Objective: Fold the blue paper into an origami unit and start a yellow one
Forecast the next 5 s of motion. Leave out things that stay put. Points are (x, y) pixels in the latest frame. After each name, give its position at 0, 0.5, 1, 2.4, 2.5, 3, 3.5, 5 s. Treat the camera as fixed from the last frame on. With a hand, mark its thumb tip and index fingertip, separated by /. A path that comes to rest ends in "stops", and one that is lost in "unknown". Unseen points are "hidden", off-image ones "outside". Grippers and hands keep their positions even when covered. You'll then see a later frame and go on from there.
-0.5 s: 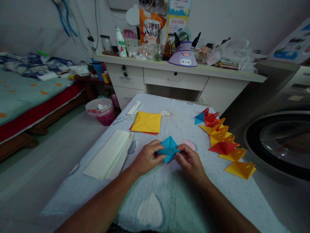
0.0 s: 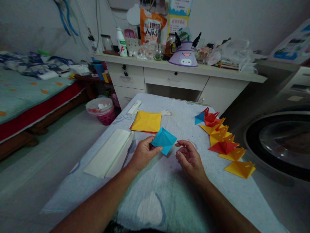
blue folded paper: (165, 140) (165, 141) (165, 141) (166, 142) (166, 142) (166, 142) (166, 144) (167, 148)
left hand: (163, 148)/(162, 143) (164, 149)/(164, 143) (164, 150)/(165, 142) (163, 150)/(163, 135) (163, 150)/(163, 135) (163, 152)/(165, 136) (162, 153)/(167, 138) (167, 156)/(168, 141)
right hand: (178, 152)/(178, 143) (177, 153)/(176, 143) (177, 155)/(176, 142) (178, 158)/(177, 141) (177, 158)/(177, 141) (176, 159)/(174, 142) (176, 158)/(173, 146) (176, 155)/(172, 154)

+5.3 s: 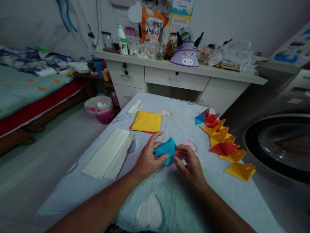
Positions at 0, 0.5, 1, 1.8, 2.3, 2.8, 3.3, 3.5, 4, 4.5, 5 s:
blue folded paper: (167, 150) (171, 154) (174, 156) (173, 154) (171, 151) (171, 151) (172, 151) (172, 151) (169, 147) (166, 145) (165, 144)
right hand: (174, 157)/(176, 150) (174, 156)/(174, 154) (180, 153)/(181, 155) (175, 156)/(176, 156) (174, 156)/(175, 157) (174, 157)/(174, 157) (174, 157)/(174, 156) (175, 156)/(174, 157) (176, 156)/(177, 146) (180, 153)/(179, 145) (178, 156)/(176, 145)

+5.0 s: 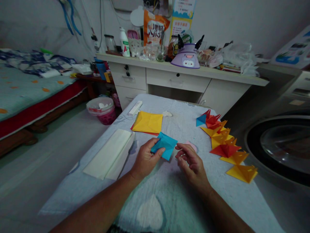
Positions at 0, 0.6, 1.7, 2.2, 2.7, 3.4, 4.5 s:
left hand: (164, 149)/(163, 145) (165, 154)/(167, 152) (162, 151)/(167, 148) (161, 155)/(167, 152) (164, 157)/(170, 156) (164, 154)/(166, 153) (165, 151)/(165, 149)
right hand: (179, 158)/(177, 146) (179, 161)/(177, 147) (179, 161)/(177, 149) (181, 159)/(179, 147) (181, 156)/(176, 153) (182, 155)/(179, 154) (177, 161)/(174, 147)

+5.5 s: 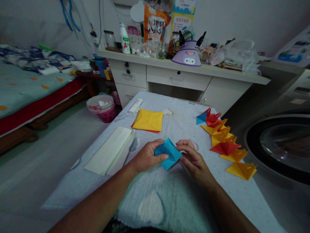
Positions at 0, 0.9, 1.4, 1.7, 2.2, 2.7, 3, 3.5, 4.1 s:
right hand: (181, 157)/(176, 150) (181, 159)/(177, 155) (181, 161)/(176, 147) (182, 160)/(177, 156) (179, 158)/(177, 157) (181, 159)/(178, 157) (179, 160)/(177, 153) (177, 159)/(176, 142) (173, 161)/(173, 146)

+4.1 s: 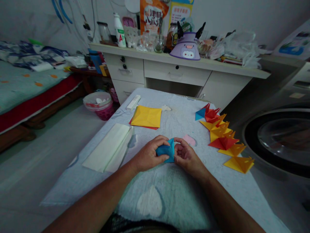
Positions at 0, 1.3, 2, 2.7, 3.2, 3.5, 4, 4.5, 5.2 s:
blue folded paper: (168, 150) (170, 140) (173, 148) (176, 147) (173, 149) (170, 143) (173, 142) (172, 141) (168, 136)
left hand: (168, 157)/(171, 150) (174, 152)/(171, 144) (174, 156)/(174, 155) (168, 146)/(176, 145) (172, 151)/(169, 141) (168, 145)/(163, 143) (167, 148)/(169, 141) (168, 149)/(170, 147) (167, 145)/(168, 143)
right hand: (171, 157)/(172, 142) (175, 148)/(177, 151) (185, 143)/(185, 144) (185, 145)/(183, 144) (184, 146)/(181, 139) (175, 149)/(176, 151) (178, 147)/(178, 148) (178, 147)/(179, 145) (180, 148)/(178, 139)

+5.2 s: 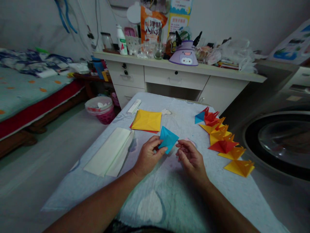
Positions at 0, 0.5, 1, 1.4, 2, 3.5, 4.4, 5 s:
blue folded paper: (168, 139) (168, 139) (167, 138) (166, 140) (166, 143) (172, 150) (171, 153) (173, 147)
left hand: (167, 148)/(168, 146) (168, 147)/(170, 143) (167, 146)/(169, 143) (167, 148)/(171, 143) (164, 151)/(170, 148) (171, 157)/(170, 149) (172, 157)/(167, 160) (167, 153)/(169, 148)
right hand: (179, 151)/(178, 143) (179, 152)/(178, 141) (179, 154)/(178, 140) (178, 155)/(176, 140) (177, 156)/(172, 144) (174, 153)/(175, 154) (176, 152)/(176, 149) (174, 152)/(175, 153)

